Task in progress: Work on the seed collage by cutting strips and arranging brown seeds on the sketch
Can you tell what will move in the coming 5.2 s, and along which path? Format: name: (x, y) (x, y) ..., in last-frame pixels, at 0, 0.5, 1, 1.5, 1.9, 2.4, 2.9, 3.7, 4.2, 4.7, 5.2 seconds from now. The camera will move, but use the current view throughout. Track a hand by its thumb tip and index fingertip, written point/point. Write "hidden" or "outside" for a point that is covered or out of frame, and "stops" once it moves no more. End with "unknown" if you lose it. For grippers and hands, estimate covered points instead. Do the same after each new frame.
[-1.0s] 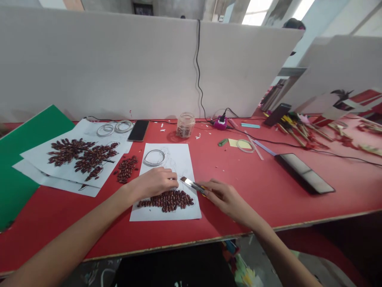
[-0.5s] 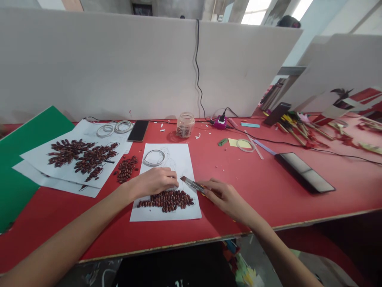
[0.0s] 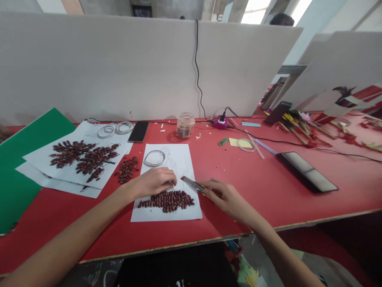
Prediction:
left hand: (173, 184)/(175, 187) (176, 182)/(175, 186) (178, 181)/(176, 185) (175, 184)/(174, 189) (171, 187)/(174, 190) (169, 187)/(173, 189) (170, 187)/(174, 189) (170, 187)/(174, 189) (170, 186)/(174, 189) (170, 187)/(173, 189) (161, 184)/(172, 186)
right hand: (204, 187)/(195, 186) (205, 188)/(195, 185) (205, 187)/(195, 184) (205, 187)/(196, 186) (206, 193)/(194, 188) stops

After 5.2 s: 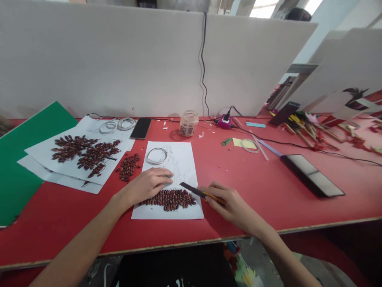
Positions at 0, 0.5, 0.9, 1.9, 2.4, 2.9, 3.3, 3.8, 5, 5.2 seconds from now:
yellow utility knife: (204, 195) (204, 195) (204, 195) (205, 194) (204, 195) (200, 168) (207, 172) (206, 176) (202, 198) (202, 198)
left hand: (162, 182)/(174, 185) (161, 182)/(173, 185) (162, 182)/(173, 185) (164, 181)/(174, 185) (167, 181)/(176, 180) (172, 186)/(175, 167) (172, 183)/(174, 185) (170, 182)/(173, 184) (176, 199)/(181, 175) (176, 200)/(181, 176)
right hand: (208, 196)/(195, 189) (207, 196)/(193, 190) (208, 196)/(194, 189) (208, 196)/(195, 189) (207, 196)/(194, 191) (198, 167)/(194, 166) (185, 179)/(184, 183) (206, 178)/(206, 175) (205, 199)/(195, 193) (206, 199)/(195, 191)

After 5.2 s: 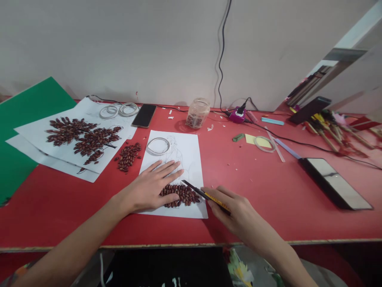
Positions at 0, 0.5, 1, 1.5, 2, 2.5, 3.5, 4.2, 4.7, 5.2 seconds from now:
yellow utility knife: (209, 199) (210, 198) (210, 199) (210, 199) (209, 199) (212, 199) (216, 201) (211, 197) (229, 182) (217, 181)
right hand: (213, 200)/(200, 189) (213, 199)/(200, 190) (212, 200)/(200, 190) (213, 200)/(201, 192) (212, 201)/(200, 191) (212, 199)/(199, 196) (215, 200)/(203, 202) (212, 197)/(203, 196) (226, 178)/(221, 180) (218, 181)/(210, 177)

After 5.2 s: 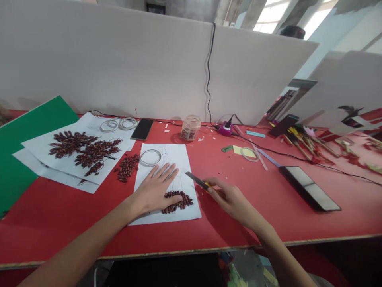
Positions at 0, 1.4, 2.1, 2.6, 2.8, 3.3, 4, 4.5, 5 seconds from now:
yellow utility knife: (207, 187) (204, 196) (204, 196) (203, 199) (203, 199) (210, 193) (204, 197) stops
right hand: (208, 187)/(202, 184) (207, 194)/(199, 196) (207, 195)/(198, 196) (211, 203)/(196, 197) (212, 204)/(196, 198) (214, 195)/(202, 189) (207, 197)/(197, 196) (208, 199)/(195, 193) (209, 201)/(195, 195)

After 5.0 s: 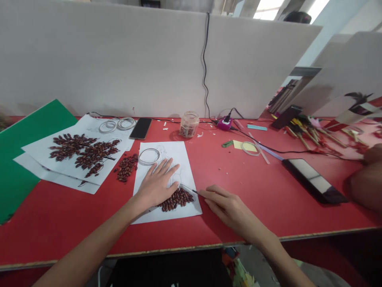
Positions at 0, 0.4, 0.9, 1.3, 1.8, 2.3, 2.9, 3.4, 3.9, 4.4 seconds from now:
right hand: (209, 198)/(195, 192) (210, 193)/(199, 190) (208, 194)/(196, 190) (207, 195)/(196, 191) (207, 193)/(196, 191) (208, 194)/(198, 195) (208, 194)/(197, 193) (207, 193)/(197, 192) (208, 193)/(197, 194) (204, 191)/(198, 195)

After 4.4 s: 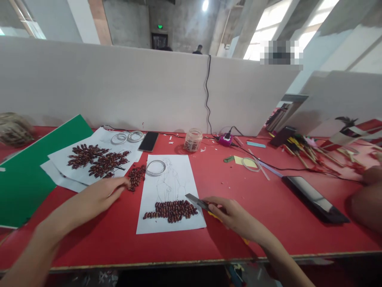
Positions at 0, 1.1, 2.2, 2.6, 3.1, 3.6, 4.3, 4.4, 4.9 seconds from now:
yellow utility knife: (213, 210) (224, 186) stops
thin white tape roll: (156, 167) (153, 165) (163, 168) (163, 169) (163, 172) (160, 170) (162, 171) stops
left hand: (125, 188)/(130, 186) (154, 171)/(155, 172) (168, 173)/(171, 170) (169, 175)/(173, 174) (168, 175)/(167, 179) (166, 174)/(169, 174) (165, 176)/(169, 176) (166, 176)/(170, 176) (167, 176)/(169, 179)
right hand: (208, 203)/(202, 207) (195, 178)/(197, 167) (172, 173)/(167, 163) (175, 172)/(174, 172) (177, 171)/(176, 167) (184, 168)/(181, 163) (173, 177)/(169, 169) (172, 178)/(169, 174) (171, 175)/(170, 176)

